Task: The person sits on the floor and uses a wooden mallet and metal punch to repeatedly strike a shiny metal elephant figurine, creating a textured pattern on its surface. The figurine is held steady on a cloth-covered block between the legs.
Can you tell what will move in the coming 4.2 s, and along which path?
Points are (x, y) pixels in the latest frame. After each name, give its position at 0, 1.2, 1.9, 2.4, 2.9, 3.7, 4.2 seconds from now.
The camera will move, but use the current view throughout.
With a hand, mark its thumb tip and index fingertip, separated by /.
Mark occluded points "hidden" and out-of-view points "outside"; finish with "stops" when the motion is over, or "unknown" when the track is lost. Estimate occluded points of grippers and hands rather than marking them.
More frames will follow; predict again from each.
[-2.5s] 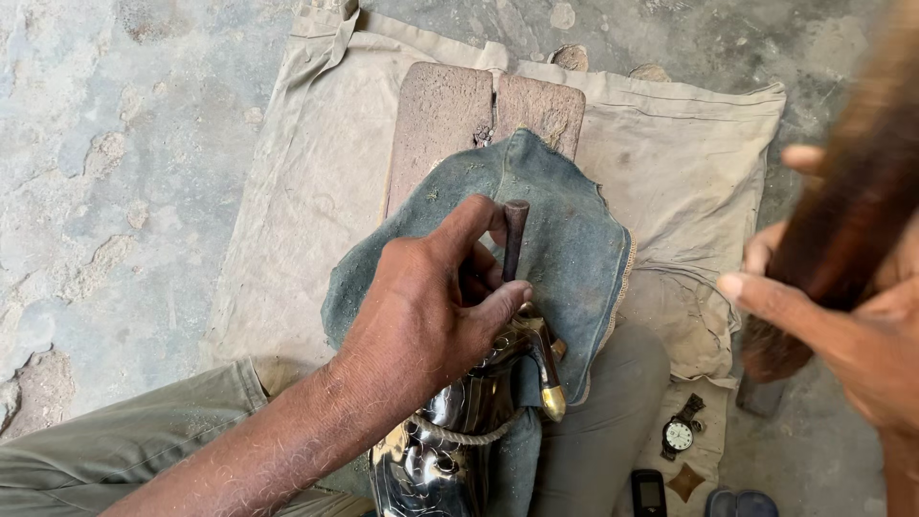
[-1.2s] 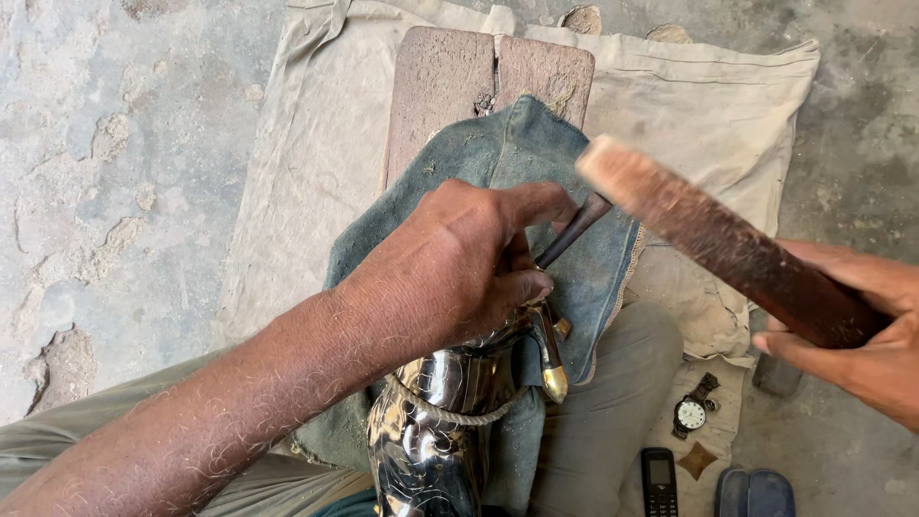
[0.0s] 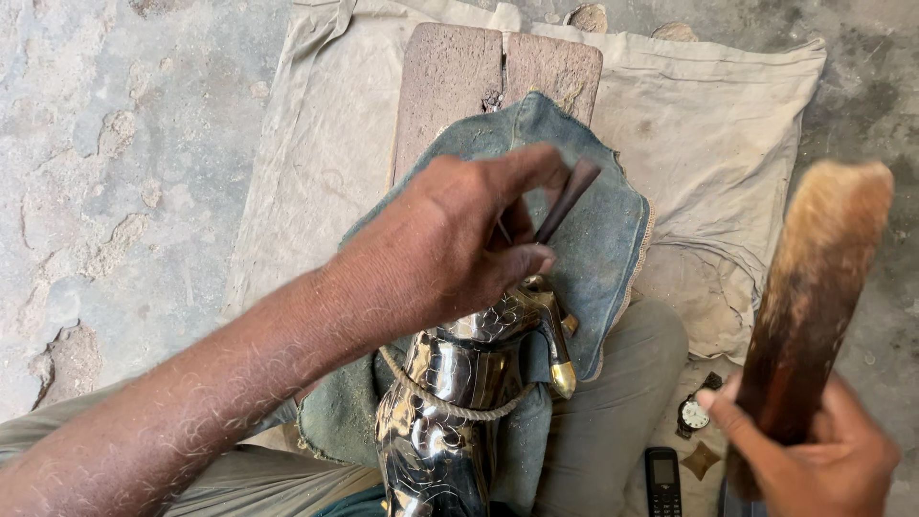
wooden mallet: (804, 323) (868, 283) (802, 243) (660, 365) (652, 375) (640, 392) (674, 382)
metal punch: (561, 208) (598, 243) (583, 230) (345, 290) (340, 242) (282, 172) (588, 244)
left hand: (551, 254)/(570, 198) (560, 281)/(625, 204) (561, 262)/(601, 191) (380, 296)/(378, 254) (359, 210)/(373, 201) (299, 202)/(300, 173) (551, 284)/(571, 249)
right hand: (716, 400)/(740, 369) (757, 374)/(790, 329) (805, 337)/(843, 297) (608, 396)/(625, 369) unknown

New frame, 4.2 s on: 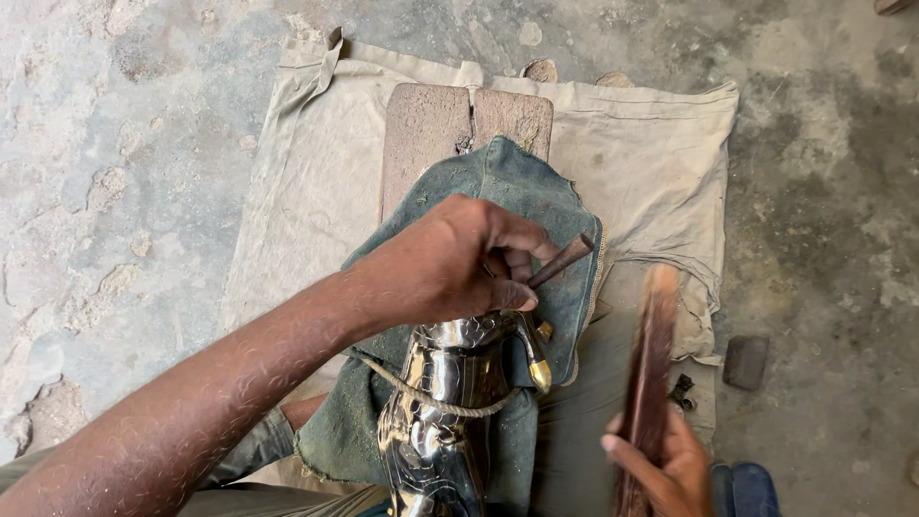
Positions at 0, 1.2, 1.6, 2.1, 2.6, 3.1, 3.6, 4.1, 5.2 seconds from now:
wooden mallet: (650, 388) (757, 368) (713, 326) (762, 202) (686, 175) (734, 258) (668, 365) (762, 468) (743, 452)
metal punch: (557, 264) (578, 292) (562, 269) (512, 244) (525, 245) (556, 262) (588, 296) (590, 340) (594, 330)
left hand: (528, 301)/(543, 270) (542, 310)/(581, 287) (533, 299)/(569, 246) (516, 291)/(495, 255) (521, 292)/(522, 244) (527, 299)/(555, 249) (543, 292)/(574, 288) (548, 338)/(603, 322) (547, 343)/(612, 331)
right hand: (615, 445)/(634, 402) (668, 435)/(681, 428) (701, 408)/(716, 381) (725, 319)/(731, 276) (718, 293)/(704, 228) (705, 366)/(708, 315) (649, 438)/(666, 402) (629, 482)/(660, 471) (619, 488)/(640, 488)

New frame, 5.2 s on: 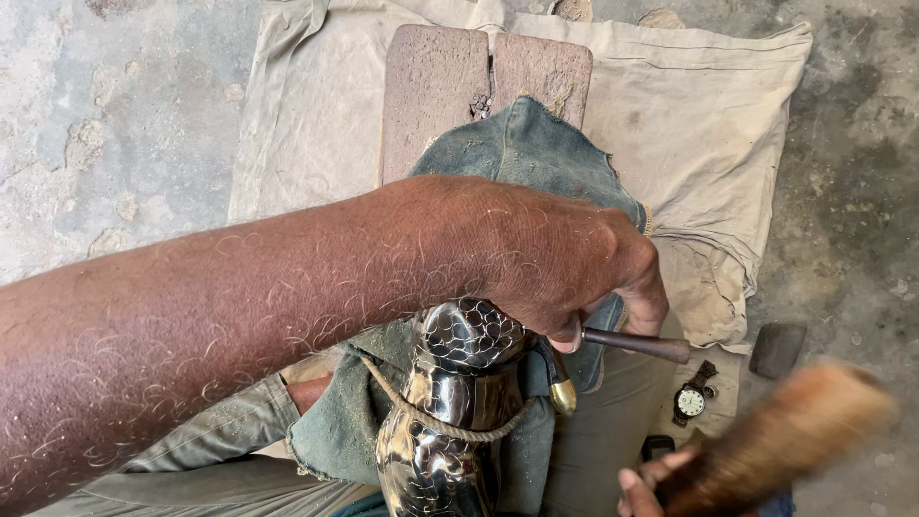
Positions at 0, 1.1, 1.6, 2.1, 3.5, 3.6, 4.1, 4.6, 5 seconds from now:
wooden mallet: (768, 445) (659, 416) (605, 478) hidden hidden hidden hidden (603, 432) (841, 380)
metal punch: (632, 343) (428, 280) (365, 353) (420, 378) (395, 362) (365, 392) (399, 407) (474, 386) (481, 387)
shiny metal animal figurine: (455, 424) (455, 424) (455, 424) (432, 455) outside (422, 511) outside stops
thin beige rope: (431, 421) (431, 421) (431, 421) (431, 421) (442, 377) (432, 394) (364, 419) stops
left hand: (575, 356)/(652, 343) (415, 335)/(420, 310) (380, 400)/(380, 368) (438, 466)/(432, 361) (407, 398)/(413, 353) (392, 426)/(398, 387) (418, 459)/(416, 442) (478, 447)/(477, 392) (483, 453)/(487, 365)
right hand: (631, 471)/(654, 472) (608, 471)/(621, 453) (595, 476)/(632, 427) outside/(515, 440) outside/(533, 452) (548, 512)/(547, 448) (494, 355)/(490, 312) (579, 436)/(597, 391) (748, 402)/(776, 348)

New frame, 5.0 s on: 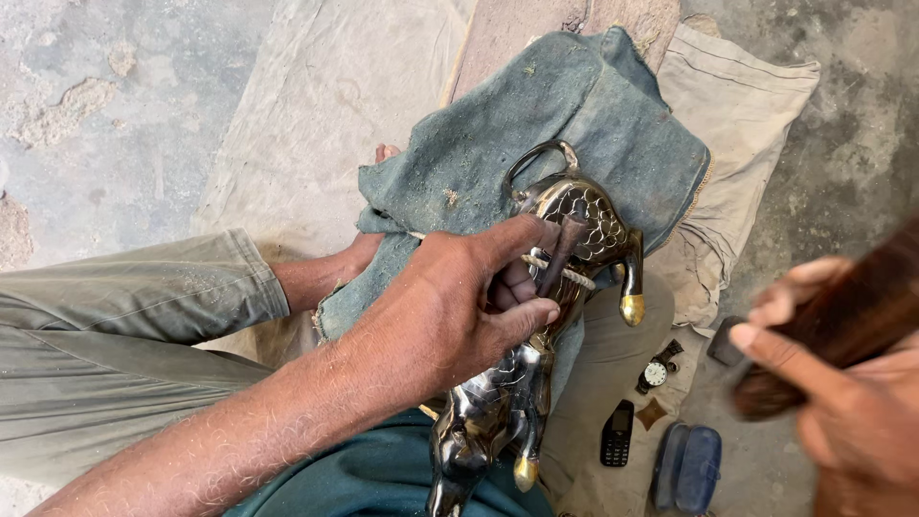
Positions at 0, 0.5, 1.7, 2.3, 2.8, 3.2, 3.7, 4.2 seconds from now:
wooden mallet: (847, 319) hidden (877, 161) outside outside outside outside outside
metal punch: (560, 258) (595, 279) (545, 283) (564, 296) (584, 311) (611, 349) (637, 419) (628, 452)
left hand: (552, 318)/(566, 241) (567, 330)/(600, 255) (537, 342)/(538, 278) (554, 353)/(567, 284) (563, 357)/(587, 289) (564, 378)/(630, 326) (631, 384)/(670, 409) (623, 416)/(611, 423)

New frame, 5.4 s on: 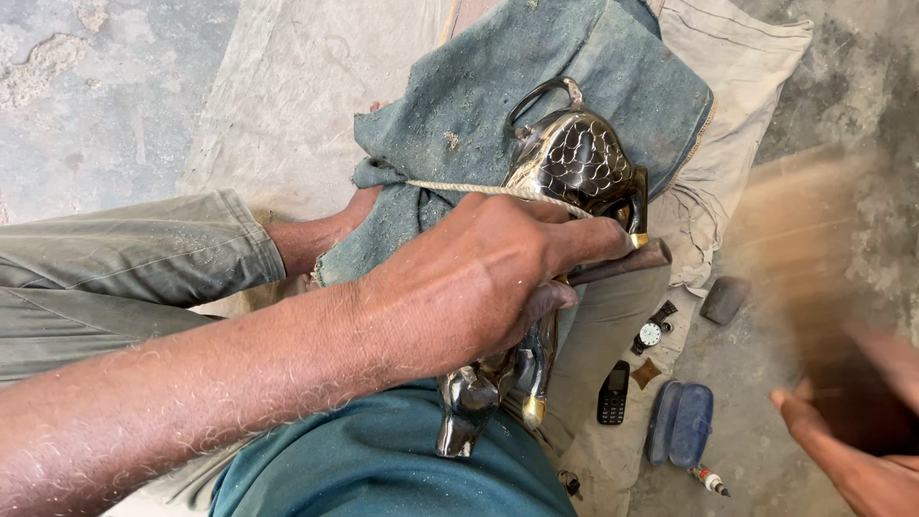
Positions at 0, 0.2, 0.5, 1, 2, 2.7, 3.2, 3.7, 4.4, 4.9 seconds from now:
wooden mallet: (818, 309) (896, 341) outside (676, 314) (808, 344) (686, 442) (669, 454) (742, 454) (792, 472) (771, 309)
metal punch: (617, 266) (602, 268) (528, 269) (556, 278) (617, 297) (623, 371) (624, 385) (629, 353) (604, 346) (571, 294)
left hand: (575, 304)/(634, 237) (558, 303)/(601, 246) (534, 309)/(542, 251) (515, 309)/(502, 281) (575, 328)/(631, 268) (621, 330)/(656, 359) (622, 339)/(630, 362) (603, 329)/(675, 336) (564, 359)/(643, 344) (548, 325)/(580, 273)
right hand: (766, 392)/(787, 354) (781, 368)/(799, 327) (806, 363)/(845, 355) (761, 358)/(787, 251) (749, 433)/(779, 402) (635, 459)/(665, 446) (601, 439)/(619, 444) (618, 450)/(656, 438) (664, 447)/(696, 444) (765, 372)/(792, 329)

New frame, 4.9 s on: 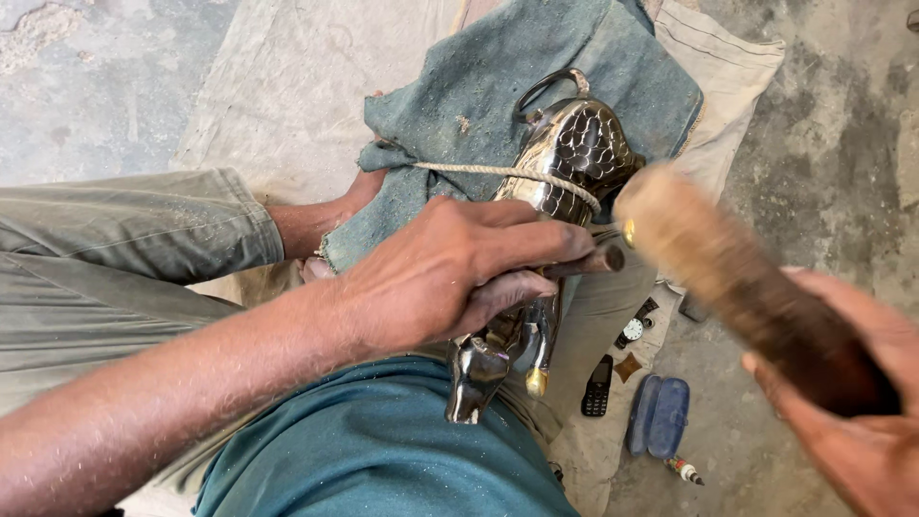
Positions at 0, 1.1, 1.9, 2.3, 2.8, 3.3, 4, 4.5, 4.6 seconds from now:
wooden mallet: (754, 294) (843, 120) (653, 98) (717, 224) (798, 357) (716, 404) (853, 364) (814, 96) (662, 174)
metal punch: (582, 264) (513, 215) (504, 234) (526, 229) (601, 257) (600, 305) (572, 238) (518, 222) (510, 230)
left hand: (559, 293)/(590, 245) (515, 267)/(512, 200) (523, 277)/(493, 255) (538, 271)/(540, 217) (575, 303)/(626, 248) (555, 317)/(644, 294) (539, 279)/(570, 216) (516, 274)/(515, 211) (513, 279)/(505, 217)
right hand: (748, 353)/(772, 312) (819, 259)/(858, 259) (745, 222)/(735, 173) (791, 228)/(776, 218) (693, 420)/(727, 398) (715, 440)/(716, 403) (776, 331)/(809, 311) (751, 230)/(762, 199) (740, 220)/(759, 181)

